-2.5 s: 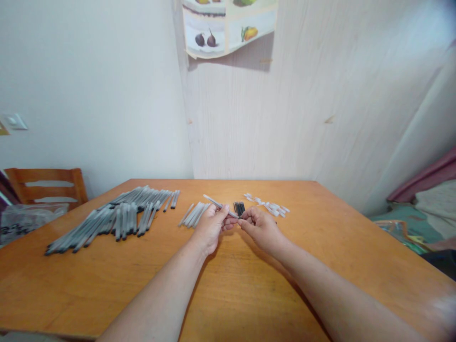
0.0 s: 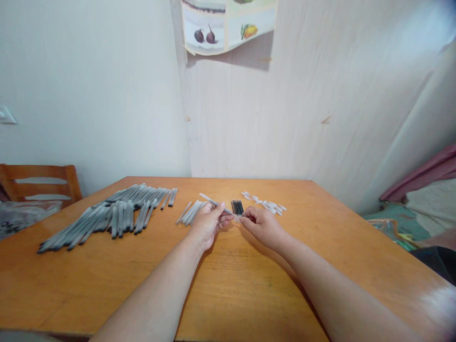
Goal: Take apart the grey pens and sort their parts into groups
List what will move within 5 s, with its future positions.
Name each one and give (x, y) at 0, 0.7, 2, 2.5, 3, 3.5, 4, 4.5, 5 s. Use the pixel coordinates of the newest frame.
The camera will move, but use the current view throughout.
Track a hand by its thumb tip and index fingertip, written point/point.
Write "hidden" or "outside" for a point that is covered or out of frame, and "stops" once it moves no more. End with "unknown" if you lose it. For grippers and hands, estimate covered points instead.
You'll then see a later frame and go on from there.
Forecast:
translucent grey pen barrel: (217, 205) (183, 197) (201, 196) (204, 197) (214, 207) (215, 213) stops
black ink refill: (229, 213) (239, 203) (242, 210) stops
left hand: (225, 204)/(223, 208) (195, 191)/(194, 198) (210, 201)/(204, 201) (210, 203)/(209, 203) (212, 213)/(211, 212) (215, 219)/(214, 219) (214, 217)/(213, 218) (200, 205)/(197, 208) (192, 204)/(190, 207)
right hand: (243, 219)/(244, 224) (255, 214)/(256, 219) (248, 218)/(250, 222) stops

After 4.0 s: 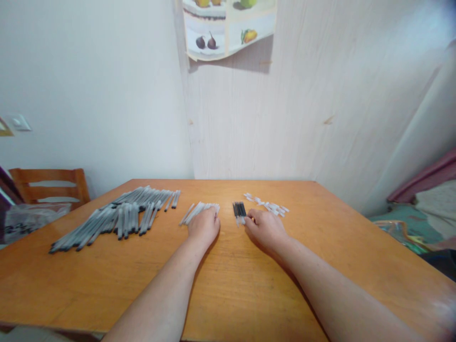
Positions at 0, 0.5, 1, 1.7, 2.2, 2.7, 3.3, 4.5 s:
grey pen with black end: (177, 199) (177, 199) (177, 199) (177, 199) (175, 200) (175, 200) (181, 199) (256, 207)
translucent pen cap: (179, 192) (179, 192) (179, 192) (179, 192) (177, 193) (178, 193) (188, 188) (267, 200)
left hand: (217, 219)/(215, 219) (202, 207)/(200, 209) (195, 205)/(193, 209) (175, 210)/(175, 208) (176, 206)/(174, 206) (177, 207)/(174, 208) (178, 204)/(174, 208) (249, 214)/(247, 214)
right hand: (249, 219)/(251, 224) (249, 218)/(252, 224) (249, 218)/(252, 225) (250, 217)/(251, 222) (250, 218)/(253, 225) (250, 218)/(253, 225) (253, 212)/(254, 218) (266, 194)/(264, 205)

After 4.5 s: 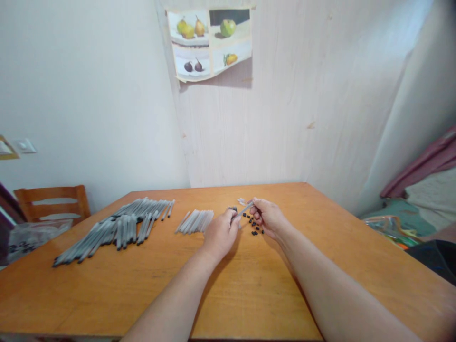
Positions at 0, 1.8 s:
translucent pen cap: (252, 203) (274, 210)
right hand: (254, 198)/(252, 208) (276, 209)/(274, 211)

